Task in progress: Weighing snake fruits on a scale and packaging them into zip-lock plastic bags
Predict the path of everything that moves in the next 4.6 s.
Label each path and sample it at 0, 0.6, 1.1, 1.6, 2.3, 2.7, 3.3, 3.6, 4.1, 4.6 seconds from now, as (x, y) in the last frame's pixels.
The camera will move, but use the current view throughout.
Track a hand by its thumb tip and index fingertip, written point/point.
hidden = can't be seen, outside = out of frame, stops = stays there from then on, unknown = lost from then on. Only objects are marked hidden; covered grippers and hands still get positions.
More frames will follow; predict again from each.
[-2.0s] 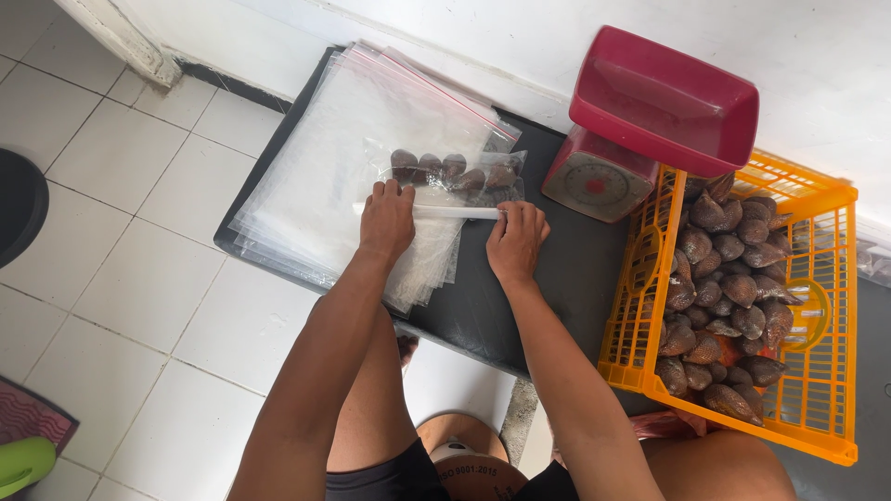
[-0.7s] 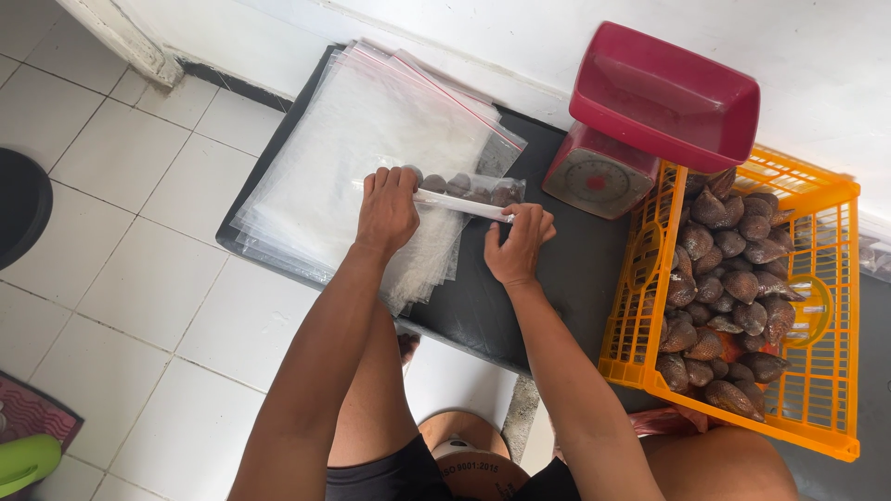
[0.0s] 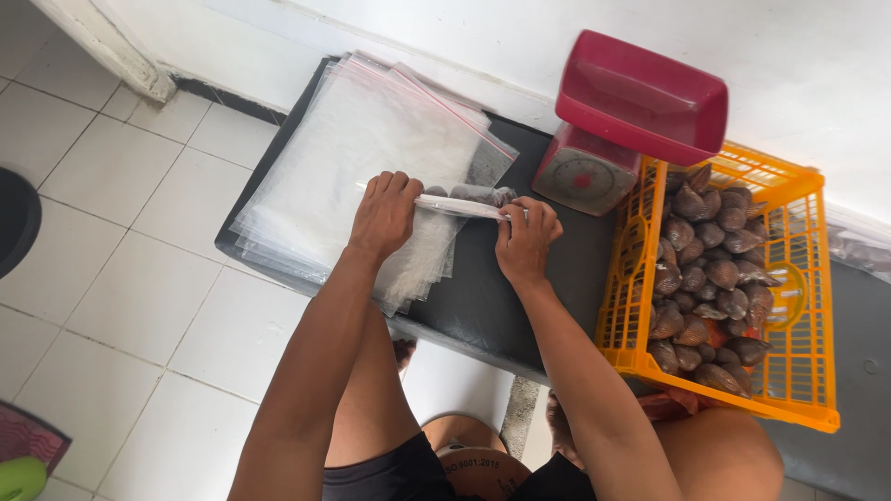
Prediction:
clear zip-lock bag filled with snake fruits: (448, 202) (479, 243) (499, 275) (496, 277) (496, 277) (496, 279) (533, 229) (660, 241) outside outside
empty clear zip-lock bag with pink seal: (390, 178) (390, 178) (390, 178) (390, 178) (390, 178) (390, 178) (387, 173) (359, 166) (332, 165) (332, 165)
left hand: (408, 202)/(413, 200) (438, 222)/(442, 218) (469, 248)/(455, 246) (469, 248)/(452, 248) (469, 254)/(473, 251) (471, 257)/(469, 253) (439, 260)/(441, 235) (445, 241)/(437, 213) (827, 274)/(872, 244) outside
right hand: (504, 217)/(504, 216) (537, 238)/(532, 236) (553, 276)/(553, 272) (503, 267)/(502, 260) (500, 266)/(504, 263) (502, 265)/(504, 264) (575, 228)/(571, 229) (745, 246)/(748, 239) outside outside

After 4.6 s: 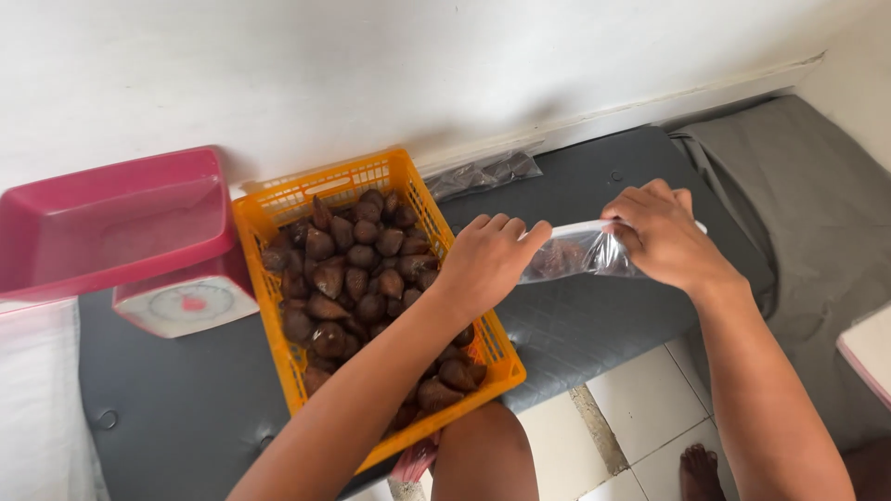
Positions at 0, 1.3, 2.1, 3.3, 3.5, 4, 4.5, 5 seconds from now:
clear zip-lock bag filled with snake fruits: (585, 252) (496, 185) stops
empty clear zip-lock bag with pink seal: (35, 404) (35, 404) (38, 401) outside outside outside stops
left hand: (513, 242)/(544, 232) (153, 381)/(160, 369) (129, 495)/(96, 462) (72, 484)/(68, 480) (16, 499)/(31, 489) (16, 478)/(14, 471) (247, 398)/(253, 381) (418, 252)/(420, 257)
right hand: (615, 229)/(613, 232) (507, 256)/(496, 239) (264, 416)/(257, 407) (263, 414)/(259, 419) (268, 411)/(263, 417) (249, 415)/(248, 419) (474, 261)/(465, 256) (511, 264)/(500, 257)

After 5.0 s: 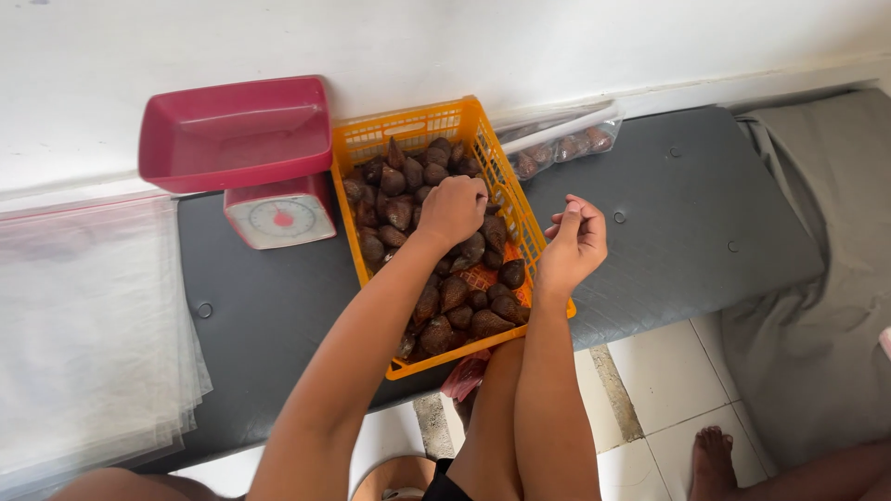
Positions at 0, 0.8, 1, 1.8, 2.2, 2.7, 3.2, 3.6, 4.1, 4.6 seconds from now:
long pointed gray-brown snake fruit: hidden (465, 158) (356, 116) (250, 129) (221, 130) (183, 129) stops
left hand: (481, 199)/(482, 204) (454, 140)/(452, 138) (329, 90)/(335, 86) (222, 111)/(224, 108) (190, 110)/(209, 104) (366, 175)/(376, 166) (411, 309)/(393, 277) (403, 311)/(394, 280) (411, 302)/(408, 275) (365, 238)/(348, 229)
right hand: (577, 210)/(568, 202) (558, 201)/(549, 194) (531, 199)/(521, 196) (429, 204)/(422, 206) (435, 204)/(428, 201) (414, 245)/(411, 235) (418, 243)/(418, 234) (420, 240)/(419, 232) (421, 239)/(421, 230) (403, 233)/(402, 221)

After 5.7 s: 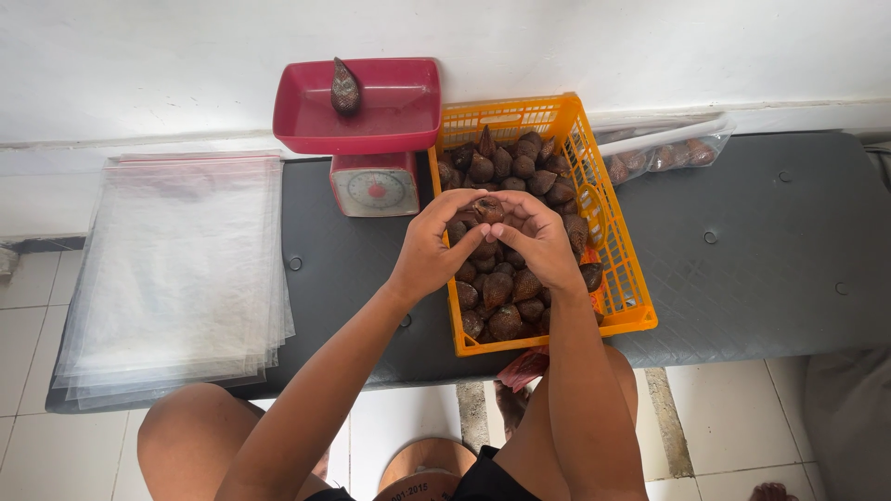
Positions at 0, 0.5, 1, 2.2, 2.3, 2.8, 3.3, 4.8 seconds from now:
round reddish-brown snake fruit: (486, 212) (486, 217) (479, 204) (380, 100) (375, 92) (391, 97) stops
left hand: (487, 225)/(487, 190) (490, 230)/(489, 196) (485, 215)/(482, 185) (372, 106)/(373, 96) (370, 98)/(369, 88) (371, 74)/(382, 71) (338, 273)/(344, 269) (509, 228)/(506, 245)
right hand: (491, 227)/(492, 195) (483, 235)/(493, 201) (487, 227)/(499, 196) (506, 204)/(513, 185) (508, 203)/(514, 184) (518, 198)/(519, 187) (507, 229)/(506, 219) (584, 227)/(581, 244)

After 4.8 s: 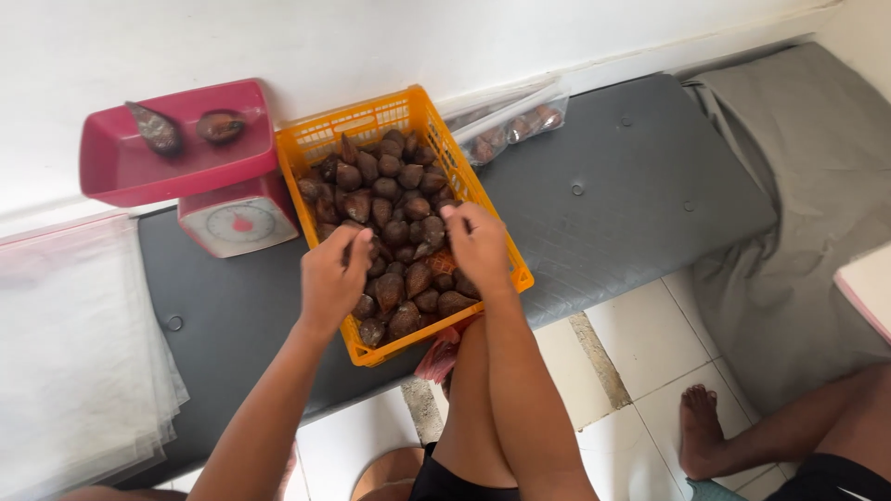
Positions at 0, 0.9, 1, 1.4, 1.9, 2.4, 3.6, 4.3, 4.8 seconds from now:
small dark brown snake fruit: hidden hidden hidden hidden hidden hidden (380, 237) (396, 221) (396, 203)
left hand: (366, 231)/(371, 248) (365, 260)/(383, 255) (366, 257)/(382, 254) (368, 254)/(382, 255) (367, 253)/(381, 256) (368, 255)/(382, 257) (387, 249)/(373, 227) (376, 246)/(361, 218) (151, 320)/(159, 343)
right hand: (446, 211)/(449, 228) (439, 227)/(436, 224) (440, 227)/(436, 223) (443, 247)/(445, 239) (441, 231)/(444, 227) (439, 235)/(446, 227) (446, 206)/(439, 227) (381, 238)/(396, 216) (390, 220)/(402, 208)

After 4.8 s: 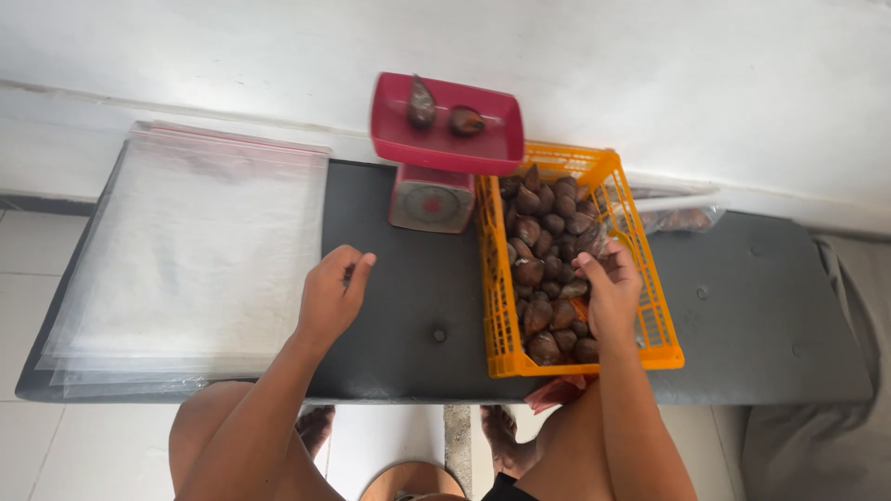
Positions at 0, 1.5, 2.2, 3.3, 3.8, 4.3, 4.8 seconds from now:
small dark brown snake fruit: (592, 244) (417, 134) stops
brown teardrop-shaped snake fruit: hidden hidden hidden (578, 310) (589, 288) (612, 299) (579, 279)
left hand: (370, 258)/(362, 279) (380, 277)/(378, 279) (387, 295)/(415, 289) (414, 293)/(430, 283) (407, 295)/(423, 283) (416, 300)/(429, 287) (437, 313)/(464, 307)
right hand: (581, 256)/(595, 249) (579, 270)/(576, 267) (585, 306)/(587, 295) (563, 328)/(565, 301) (612, 281)/(585, 290) (635, 283)/(607, 292) (577, 291)/(591, 270)

